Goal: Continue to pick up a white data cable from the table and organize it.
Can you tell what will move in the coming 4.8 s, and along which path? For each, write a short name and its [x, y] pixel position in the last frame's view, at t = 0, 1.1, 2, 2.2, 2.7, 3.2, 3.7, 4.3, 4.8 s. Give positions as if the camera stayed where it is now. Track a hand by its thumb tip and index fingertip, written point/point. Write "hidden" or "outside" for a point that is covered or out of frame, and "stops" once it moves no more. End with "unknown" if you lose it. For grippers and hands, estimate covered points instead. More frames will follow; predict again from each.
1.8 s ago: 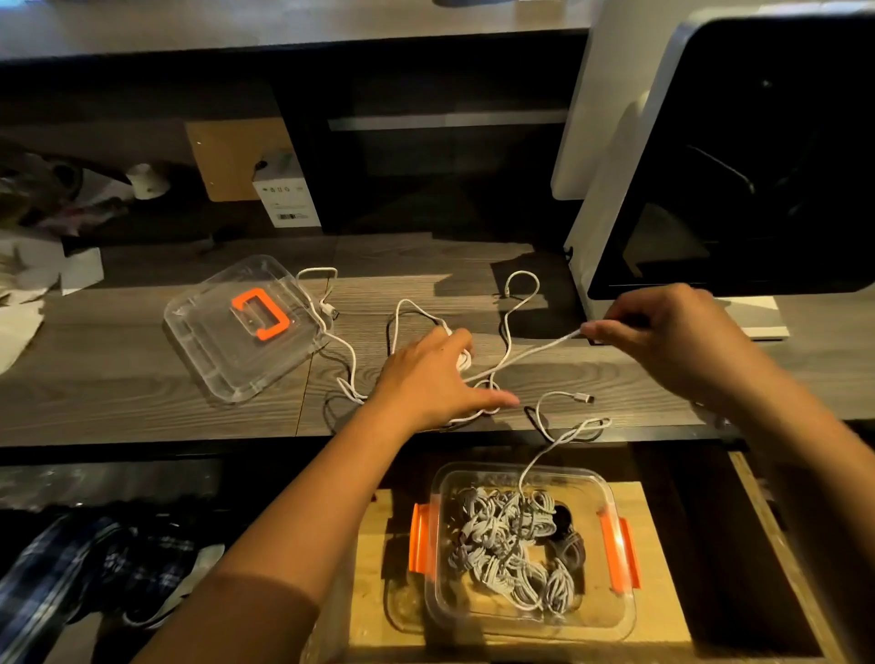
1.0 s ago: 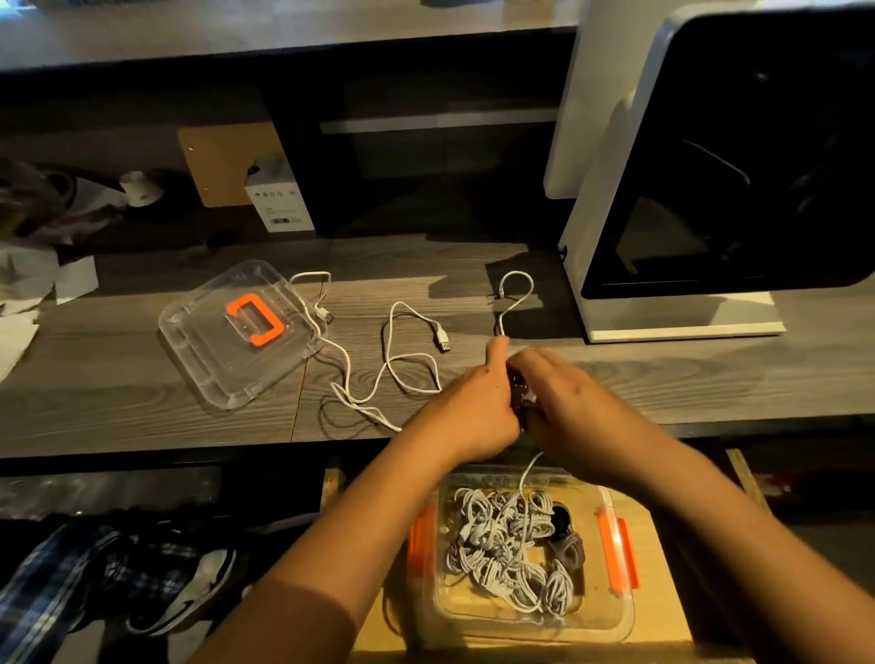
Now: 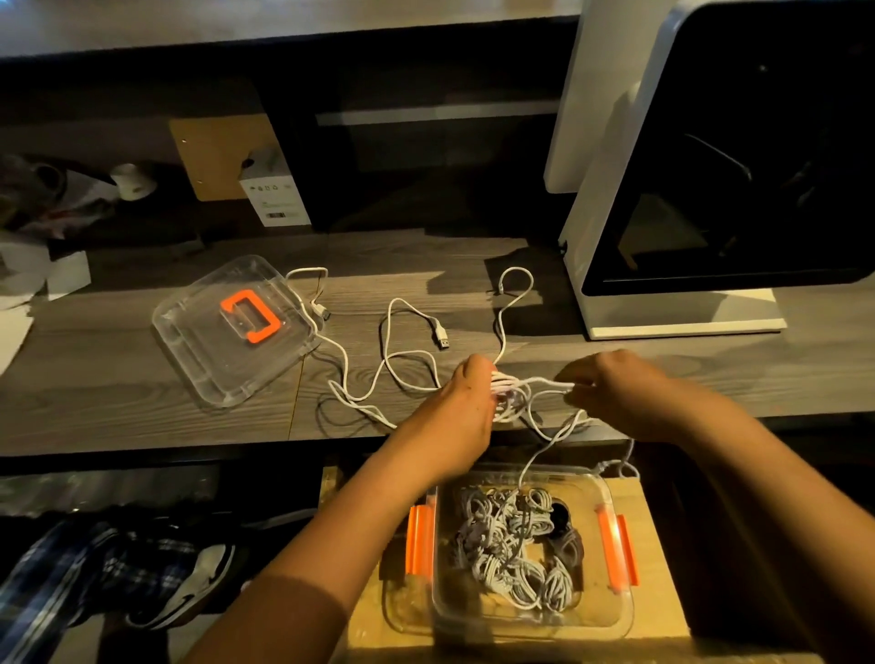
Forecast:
white data cable: [510, 394] [501, 401] [505, 405] [548, 436] [475, 359] [516, 420] [503, 346] [458, 357] [530, 411]
left hand: [493, 394]/[492, 388] [496, 407]/[504, 405] [496, 413]/[491, 410] [541, 432]/[532, 433] [468, 345]/[448, 358] [501, 415]/[499, 412] [486, 346]/[497, 347] [452, 353]/[454, 358] [515, 408]/[517, 406]
right hand: [558, 390]/[544, 375] [506, 406]/[487, 410] [517, 408]/[516, 427] [534, 381]/[534, 399] [474, 415]/[482, 450] [501, 401]/[507, 413] [487, 344]/[479, 358] [489, 390]/[456, 400] [515, 326]/[512, 350]

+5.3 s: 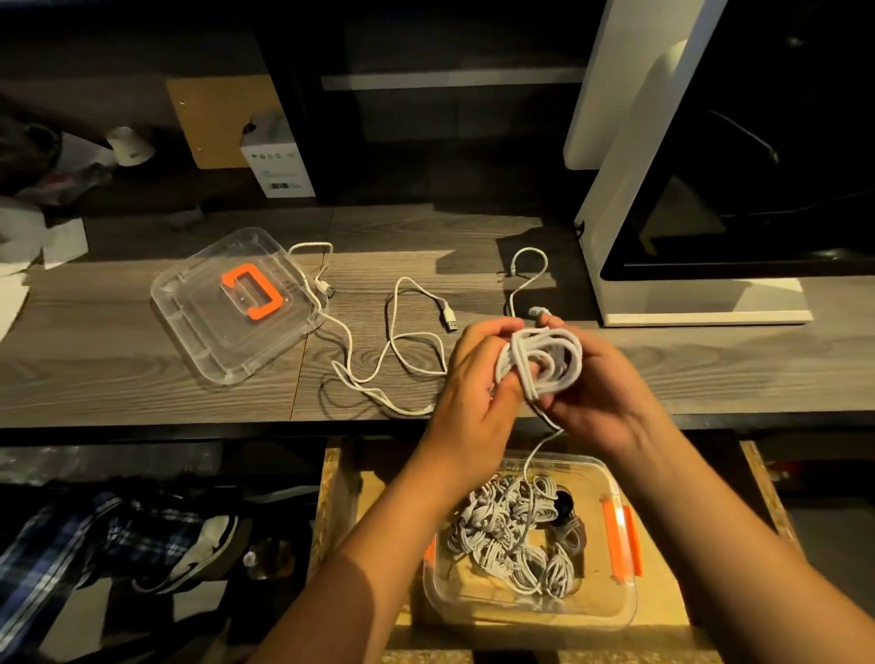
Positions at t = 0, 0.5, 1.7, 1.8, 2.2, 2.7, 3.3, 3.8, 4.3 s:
white data cable: [540, 361] [483, 359] [500, 370] [502, 362] [519, 370] [513, 378] [518, 376] [524, 381] [526, 382]
left hand: [518, 358]/[536, 340] [470, 366]/[479, 364] [490, 370]/[513, 372] [484, 370]/[499, 376] [498, 376]/[486, 369] [500, 395]/[507, 362] [494, 392]/[518, 369] [510, 390]/[520, 350] [497, 383]/[522, 344]
right hand: [534, 320]/[522, 326] [518, 370]/[495, 387] [557, 353]/[553, 341] [534, 375]/[520, 357] [530, 378]/[520, 378] [517, 380]/[511, 391] [509, 389]/[502, 387] [520, 384]/[507, 364] [548, 357]/[519, 360]

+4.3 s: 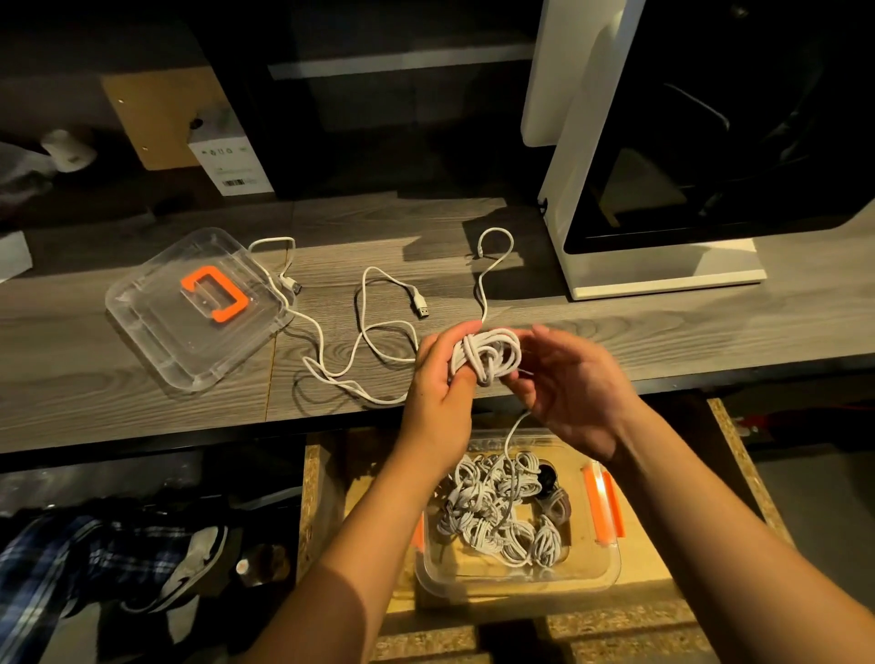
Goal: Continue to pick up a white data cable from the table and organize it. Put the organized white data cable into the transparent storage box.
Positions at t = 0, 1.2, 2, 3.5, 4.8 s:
white data cable: [487, 355] [471, 404] [472, 495] [459, 542] [459, 542]
white data cable: [517, 426] [517, 426] [517, 426] [533, 283] [485, 317]
left hand: [468, 363]/[488, 321] [467, 413]/[469, 385] [466, 487]/[465, 465] [421, 341]/[447, 345] [448, 351]/[477, 324]
right hand: [514, 332]/[486, 338] [486, 414]/[489, 378] [520, 401]/[516, 410] [590, 274]/[580, 300] [519, 338]/[511, 359]

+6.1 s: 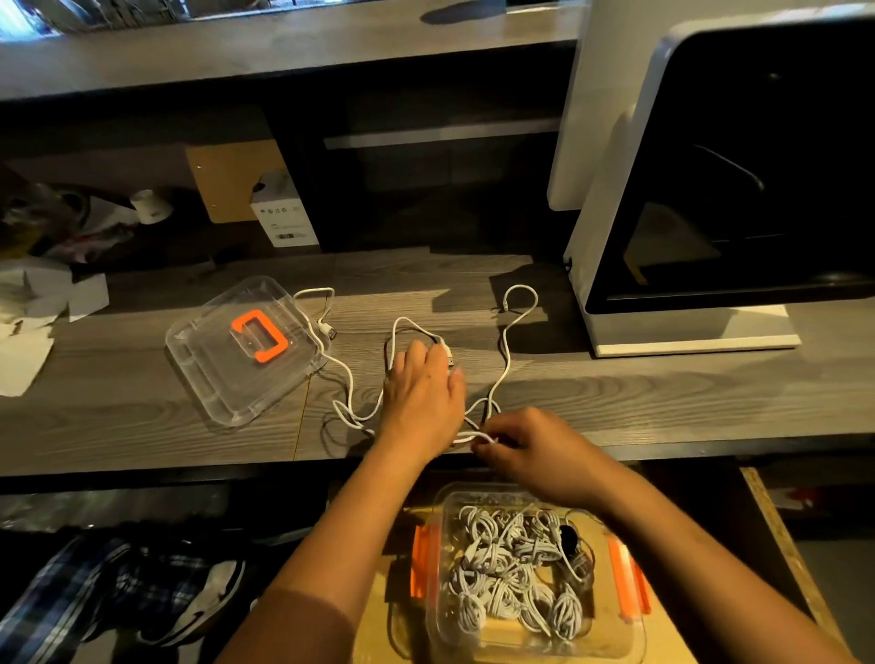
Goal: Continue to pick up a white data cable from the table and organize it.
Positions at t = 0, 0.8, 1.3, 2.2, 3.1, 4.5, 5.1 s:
white data cable: [473, 437] [511, 400] [468, 380] [490, 394] [473, 411] [480, 412] [493, 385]
left hand: [454, 364]/[443, 371] [472, 440]/[494, 410] [476, 345]/[475, 316] [454, 418]/[464, 414] [479, 344]/[474, 350] [478, 314]/[502, 318] [504, 396]/[470, 356]
right hand: [473, 439]/[467, 448] [551, 352]/[540, 360] [497, 409]/[489, 441] [529, 353]/[527, 361] [447, 428]/[441, 442] [473, 394]/[476, 435] [530, 376]/[533, 388]

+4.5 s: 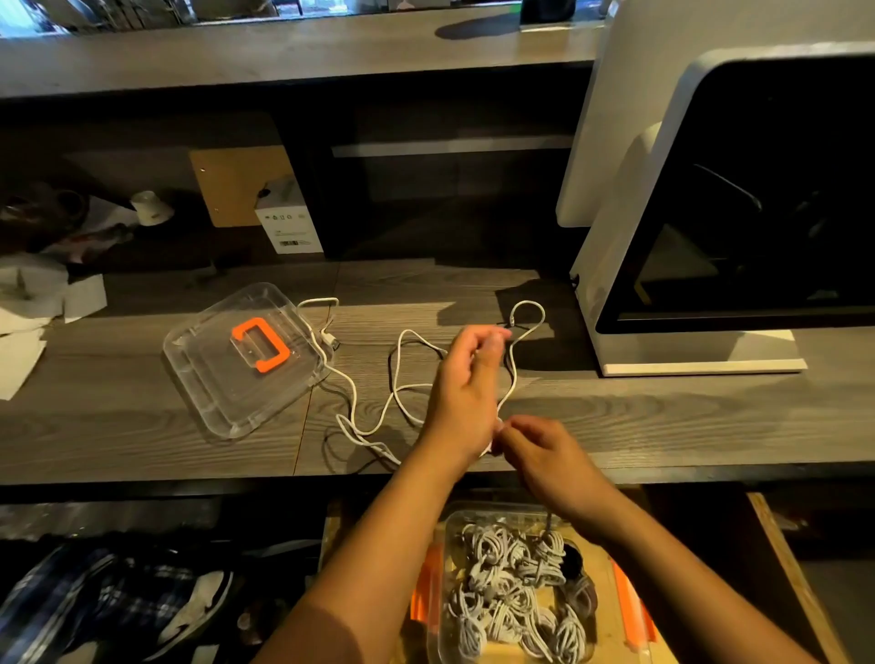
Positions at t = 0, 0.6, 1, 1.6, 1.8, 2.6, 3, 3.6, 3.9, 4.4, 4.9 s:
white data cable: [494, 435] [504, 405] [511, 390] [483, 351] [572, 589] [522, 385] [524, 397] [520, 414] [511, 434] [512, 418] [524, 422]
left hand: [494, 335]/[519, 340] [515, 417]/[479, 374] [457, 411]/[480, 403] [495, 335]/[516, 316] [506, 338]/[521, 348] [540, 391]/[529, 389] [518, 392]/[529, 408] [508, 415]/[516, 427] [516, 441]/[498, 447] [507, 418]/[512, 424] [541, 430]/[523, 429]
right hand: [485, 415]/[487, 458] [544, 398]/[547, 410] [558, 356]/[554, 358] [488, 414]/[481, 447] [477, 443]/[468, 450] [523, 386]/[536, 389] [516, 397]/[514, 403] [535, 415]/[505, 409] [550, 463]/[528, 423] [515, 422]/[500, 423] [527, 423]/[517, 425]

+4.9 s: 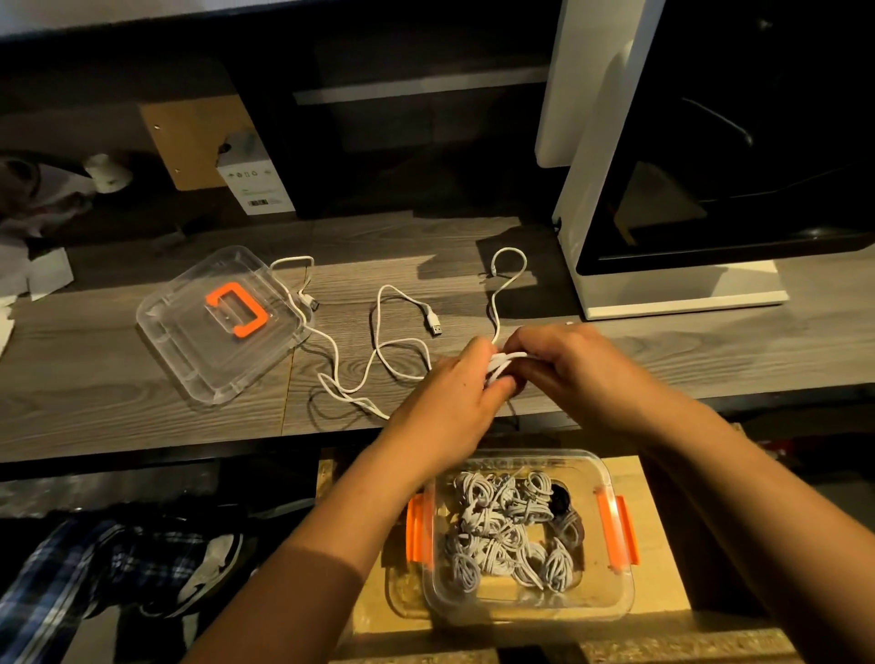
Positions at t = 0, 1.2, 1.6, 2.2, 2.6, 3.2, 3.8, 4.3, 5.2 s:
white data cable: [500, 364] [447, 341] [466, 345] [529, 368] [534, 377] [498, 347] [557, 401] [500, 350] [539, 394]
left hand: [518, 371]/[499, 371] [424, 325]/[432, 333] [455, 331]/[475, 332] [526, 354]/[537, 372] [517, 381]/[511, 395] [491, 336]/[477, 345] [548, 388]/[544, 411] [474, 339]/[489, 354] [523, 377]/[532, 386]
right hand: [502, 364]/[494, 368] [477, 383]/[453, 363] [492, 365]/[492, 387] [523, 370]/[520, 377] [524, 382]/[513, 370] [489, 398]/[484, 411] [530, 380]/[533, 365] [499, 362]/[496, 383] [529, 364]/[528, 364]

